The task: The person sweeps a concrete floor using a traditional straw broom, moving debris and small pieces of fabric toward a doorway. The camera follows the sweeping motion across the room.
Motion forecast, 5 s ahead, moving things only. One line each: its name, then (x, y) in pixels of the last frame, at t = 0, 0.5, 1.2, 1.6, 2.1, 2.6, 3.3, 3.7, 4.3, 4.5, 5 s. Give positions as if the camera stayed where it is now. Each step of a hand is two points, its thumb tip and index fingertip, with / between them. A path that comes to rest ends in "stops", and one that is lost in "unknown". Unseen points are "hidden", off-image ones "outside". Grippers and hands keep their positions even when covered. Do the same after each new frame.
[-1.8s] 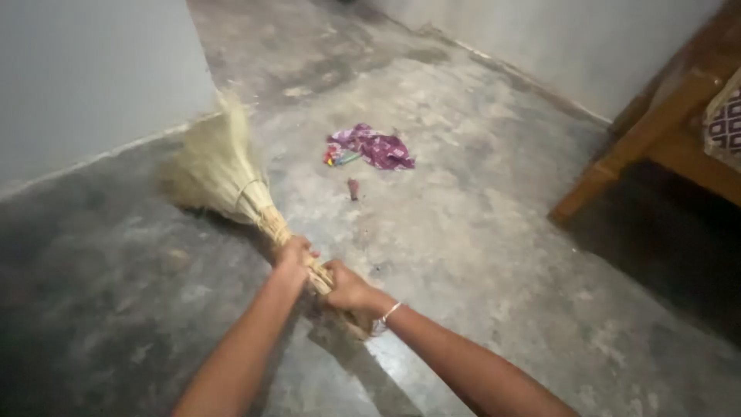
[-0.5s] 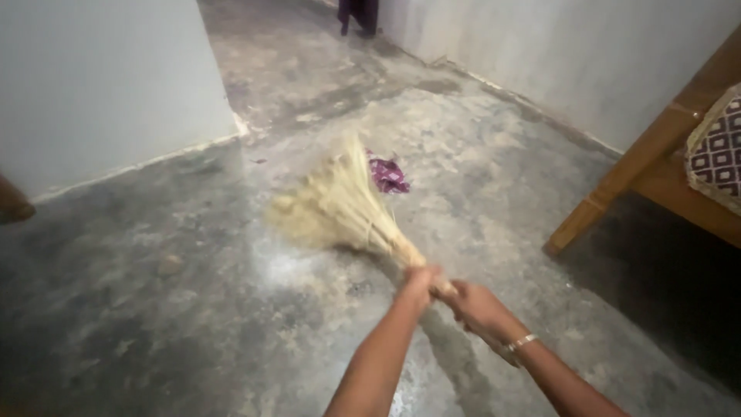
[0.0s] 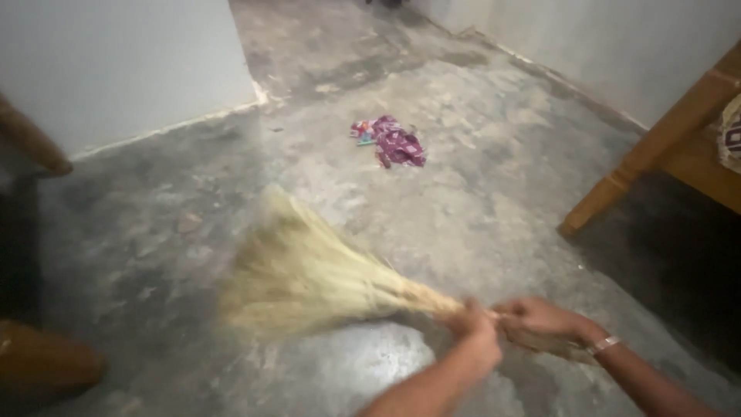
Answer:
straw broom: (382, 292) (417, 210) (409, 317) (440, 235) (387, 281) (399, 227) (427, 211) (325, 174) (342, 151) (282, 135) (280, 149)
purple patterned fabric scraps: (395, 141) (395, 141) (395, 141) (395, 141) (395, 141) (395, 141) (416, 152) (417, 138) stops
left hand: (470, 298)/(453, 311) (484, 266)/(449, 243) (566, 337)/(490, 329) (561, 296)/(537, 283) (534, 293)/(467, 300) (496, 269)/(457, 260) (492, 263)/(450, 249) (401, 248)/(365, 231) (360, 202)/(362, 194) (318, 195)/(314, 185) (313, 203)/(307, 194)
right hand: (498, 320)/(490, 317) (488, 273)/(483, 267) (560, 352)/(537, 338) (547, 306)/(536, 285) (507, 314)/(495, 312) (490, 288)/(494, 283) (501, 293)/(496, 289) (408, 258)/(397, 258) (346, 215)/(344, 218) (309, 209)/(309, 199) (304, 213)/(298, 215)

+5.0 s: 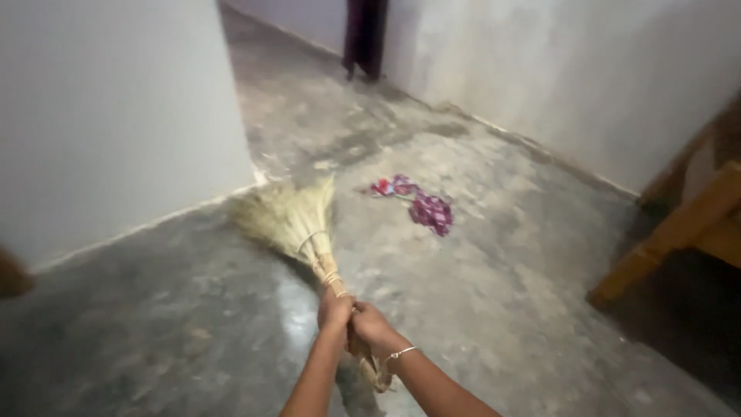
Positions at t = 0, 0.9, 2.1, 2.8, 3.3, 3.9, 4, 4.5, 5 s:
straw broom: (315, 246) (394, 249) (348, 207) (377, 203) (456, 280) (397, 187) (408, 196) (400, 207) (460, 286)
left hand: (353, 299)/(342, 289) (416, 297)/(410, 287) (381, 250)/(371, 243) (400, 250)/(375, 226) (403, 293)/(420, 285) (383, 237)/(385, 227) (388, 242)/(391, 231) (384, 252)/(388, 236) (395, 281)/(410, 281)
right hand: (348, 314)/(340, 316) (420, 303)/(412, 302) (378, 251)/(370, 260) (384, 262)/(391, 260) (390, 290)/(383, 288) (383, 242)/(379, 243) (387, 248)/(382, 251) (382, 257)/(372, 255) (378, 258)/(368, 250)

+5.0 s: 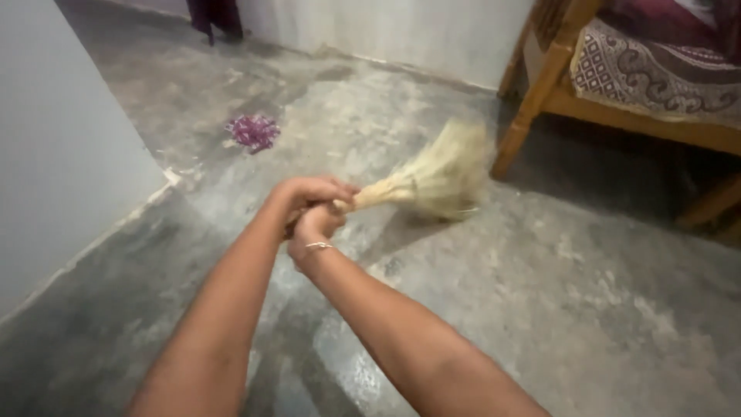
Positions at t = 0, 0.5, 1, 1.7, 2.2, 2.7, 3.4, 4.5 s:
straw broom: (405, 188) (281, 189) (322, 101) (290, 166) (402, 104) (344, 142) (313, 137) (254, 96)
left hand: (350, 205)/(361, 202) (241, 200)/(235, 198) (286, 170)/(286, 160) (262, 200)/(259, 203) (359, 164)/(363, 146) (318, 183)/(319, 176) (307, 172)/(303, 164) (307, 145)/(295, 143)
right hand: (333, 184)/(319, 183) (219, 192)/(195, 195) (285, 184)/(274, 182) (242, 200)/(235, 213) (355, 160)/(346, 164) (312, 182)/(303, 187) (301, 190)/(297, 202) (312, 150)/(306, 138)

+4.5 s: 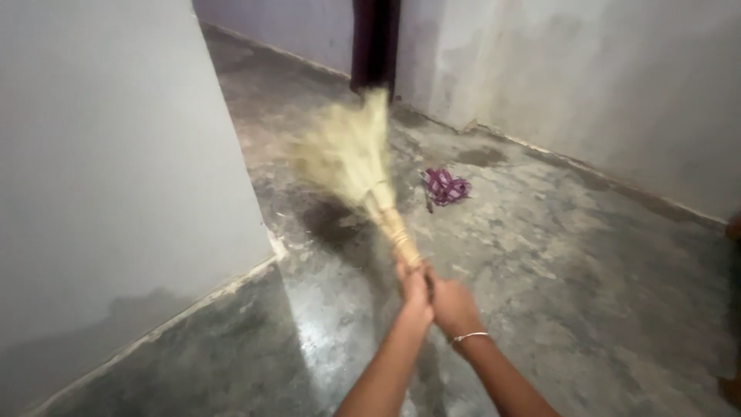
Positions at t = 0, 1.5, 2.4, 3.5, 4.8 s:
straw broom: (377, 199) (444, 208) (555, 235) (518, 251) (384, 198)
purple patterned fabric scraps: (445, 186) (445, 186) (445, 186) (445, 186) (315, 153)
left hand: (423, 266)/(409, 257) (489, 288)/(465, 276) (528, 317)/(529, 285) (468, 284)/(475, 275) (405, 229)/(409, 227)
right hand: (429, 288)/(426, 267) (505, 318)/(498, 288) (507, 321)/(525, 312) (461, 283)/(461, 280) (409, 239)/(403, 234)

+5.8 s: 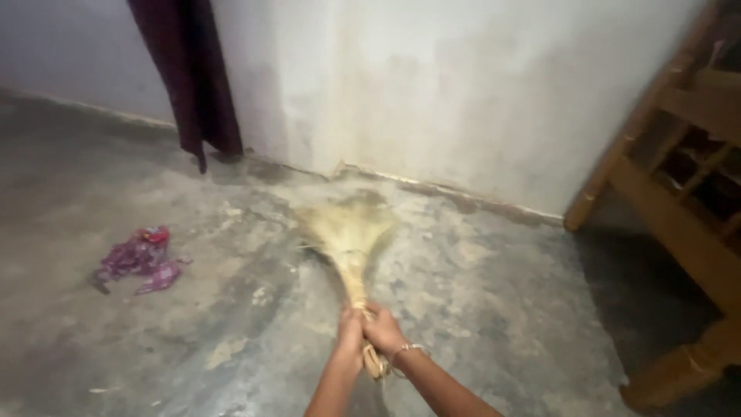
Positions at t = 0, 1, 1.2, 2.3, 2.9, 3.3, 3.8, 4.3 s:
straw broom: (351, 257) (333, 242) (344, 220) (358, 210) (335, 213) (396, 217) (314, 214) (369, 239)
left hand: (357, 309)/(360, 300) (318, 294)/(319, 290) (321, 286)/(317, 274) (351, 255)/(354, 248) (348, 239)/(352, 239) (385, 255)/(392, 249) (354, 249)/(353, 244) (354, 271)/(363, 276)
right hand: (358, 316)/(360, 307) (321, 298)/(332, 287) (321, 289)/(337, 273) (344, 261)/(344, 258) (349, 251)/(344, 251) (380, 263)/(382, 256) (356, 257)/(346, 249) (354, 281)/(350, 280)

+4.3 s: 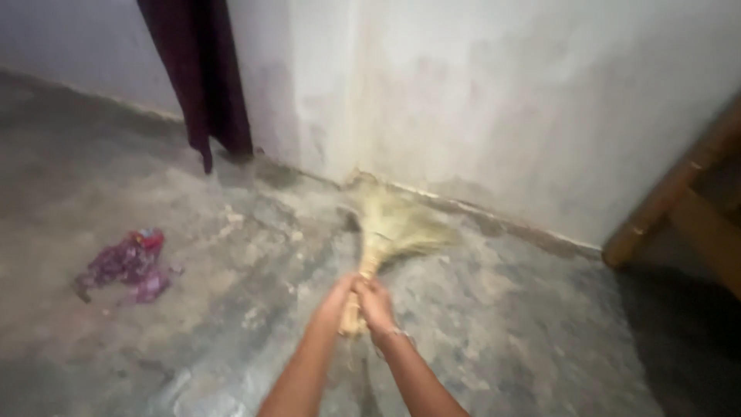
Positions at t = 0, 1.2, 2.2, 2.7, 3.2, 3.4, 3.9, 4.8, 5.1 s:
straw broom: (377, 241) (282, 198) (249, 210) (276, 213) (274, 217) (263, 233) (117, 271) (113, 279) (147, 324)
left hand: (360, 272)/(370, 278) (293, 238)/(301, 237) (267, 233)/(272, 230) (273, 245)/(279, 244) (271, 277)/(268, 266) (272, 274)/(272, 267) (221, 301)/(212, 319) (211, 304)/(203, 315) (245, 323)/(232, 337)
right hand: (357, 283)/(354, 282) (296, 250)/(292, 237) (271, 238)/(267, 234) (268, 255)/(264, 251) (275, 282)/(268, 280) (274, 278)/(267, 282) (237, 337)/(231, 325) (230, 319)/(230, 315) (267, 324)/(265, 319)

